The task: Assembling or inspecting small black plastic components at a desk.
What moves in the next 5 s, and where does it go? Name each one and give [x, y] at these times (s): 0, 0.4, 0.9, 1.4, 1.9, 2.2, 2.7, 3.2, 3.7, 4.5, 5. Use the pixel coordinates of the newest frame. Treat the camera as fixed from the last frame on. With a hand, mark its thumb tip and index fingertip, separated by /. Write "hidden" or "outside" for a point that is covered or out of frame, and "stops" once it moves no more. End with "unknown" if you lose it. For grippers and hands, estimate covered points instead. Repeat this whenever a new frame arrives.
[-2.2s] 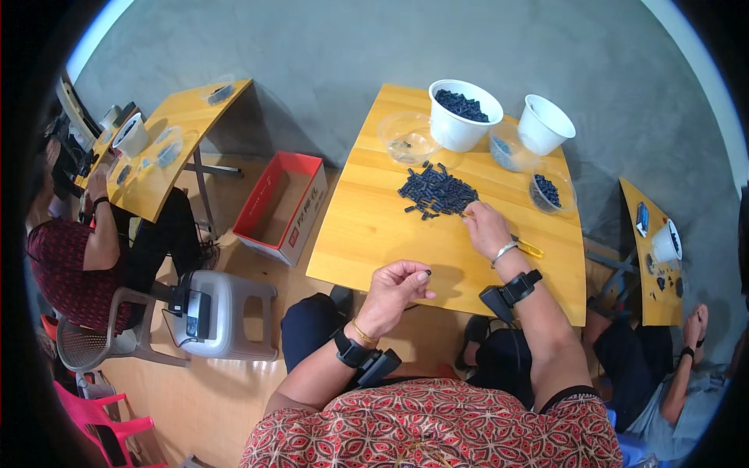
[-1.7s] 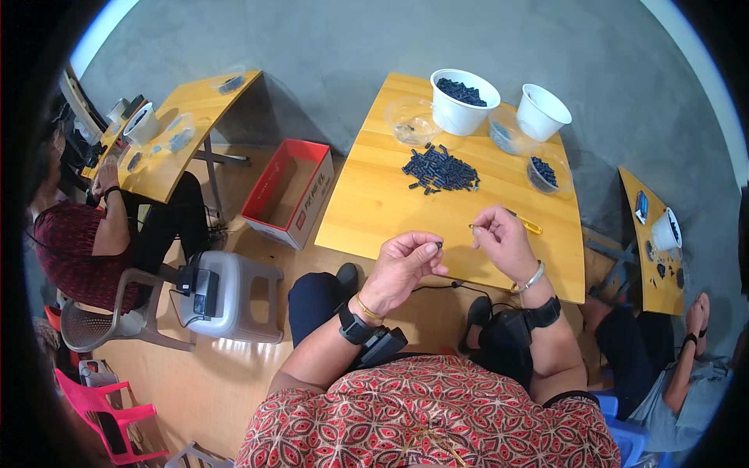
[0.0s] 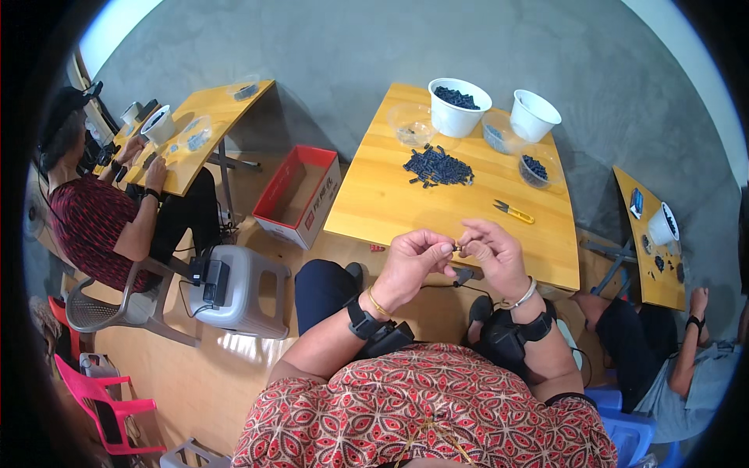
small black plastic component: [454, 247] [457, 244] [456, 235] hidden hidden hidden hidden [470, 228] [470, 235] [468, 229] [462, 238]
left hand: [446, 248]/[450, 246] [448, 246]/[453, 241] [452, 239]/[452, 235] [450, 245]/[450, 241] [446, 245]/[447, 246] [447, 244]/[447, 246] [450, 235]/[445, 241] [458, 228]/[459, 238] [457, 243]/[459, 239] [456, 238]/[458, 234] [452, 244]/[453, 246]
right hand: [467, 244]/[464, 240] [463, 250]/[463, 245] [461, 239]/[461, 238] [460, 207]/[455, 205] [451, 214]/[447, 218] [448, 215]/[446, 220] [456, 211]/[454, 209] [476, 234]/[476, 227] [477, 237]/[477, 232] [473, 229]/[471, 225] [469, 239]/[468, 234]

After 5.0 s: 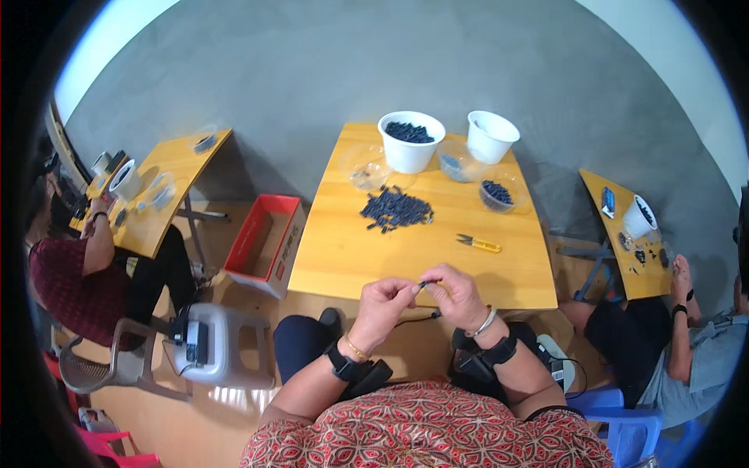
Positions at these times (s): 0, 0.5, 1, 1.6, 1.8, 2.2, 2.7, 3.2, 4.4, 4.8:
small black plastic component: hidden hidden hidden hidden [406, 221] [409, 255] [389, 263] [387, 267] [392, 271] [395, 270]
left hand: [414, 291]/[416, 292] [392, 272]/[397, 271] [387, 274]/[391, 270] [386, 272]/[391, 269] [388, 271]/[392, 268] [397, 270]/[400, 265] [387, 267]/[392, 262] [378, 269]/[383, 267] [387, 272]/[391, 270] [389, 273]/[392, 269]
right hand: [430, 284]/[428, 280] [501, 183]/[504, 177] [400, 222]/[399, 220] [401, 227]/[400, 226] [410, 228]/[410, 225] [412, 260]/[411, 255] [394, 267]/[394, 265] [402, 241]/[402, 237] [434, 251]/[433, 245] [435, 246]/[435, 240]

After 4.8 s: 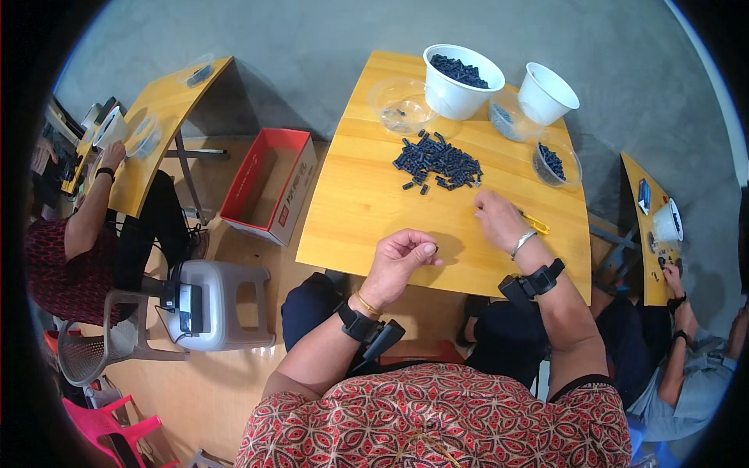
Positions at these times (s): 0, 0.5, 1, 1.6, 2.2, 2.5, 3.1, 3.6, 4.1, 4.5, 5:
left hand: [427, 251]/[432, 246] [428, 250]/[432, 247] [433, 259]/[438, 258] [433, 257]/[437, 252] [440, 262]/[441, 258] [442, 257]/[442, 252] [446, 264]/[446, 258] [416, 228]/[419, 226] [403, 220]/[410, 214] [423, 238]/[428, 236] [440, 254]/[442, 248]
right hand: [478, 216]/[479, 209] [480, 215]/[478, 209] [467, 126]/[464, 124] [485, 193]/[484, 190] [475, 207]/[476, 201] [477, 205]/[476, 199] [493, 209]/[493, 209] [494, 210]/[494, 208] [442, 272]/[441, 269] [469, 244]/[468, 243] [482, 245]/[481, 240]

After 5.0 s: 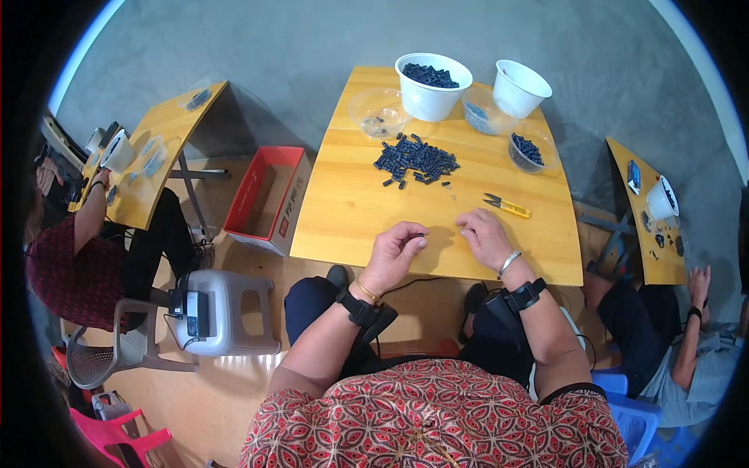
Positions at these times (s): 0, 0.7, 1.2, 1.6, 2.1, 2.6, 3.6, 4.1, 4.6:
small black plastic component: hidden hidden [438, 287] [440, 299] [426, 299] [438, 291] [442, 273] [441, 274] [436, 275]
tiny metal clip: hidden hidden [482, 259] [480, 304] [476, 305] [465, 299] [456, 276] stops
left hand: [421, 242]/[423, 236] [420, 248]/[425, 241] [435, 301]/[439, 279] [434, 312]/[442, 296] [412, 300]/[427, 291] [420, 296]/[426, 285] [428, 286]/[426, 272] stops
right hand: [465, 233]/[463, 228] [460, 226]/[460, 224] [484, 251]/[484, 249] [485, 304]/[481, 299] [478, 305]/[475, 302] [469, 300]/[469, 296] [460, 278]/[457, 273] [469, 274]/[464, 266] [463, 279]/[461, 272]

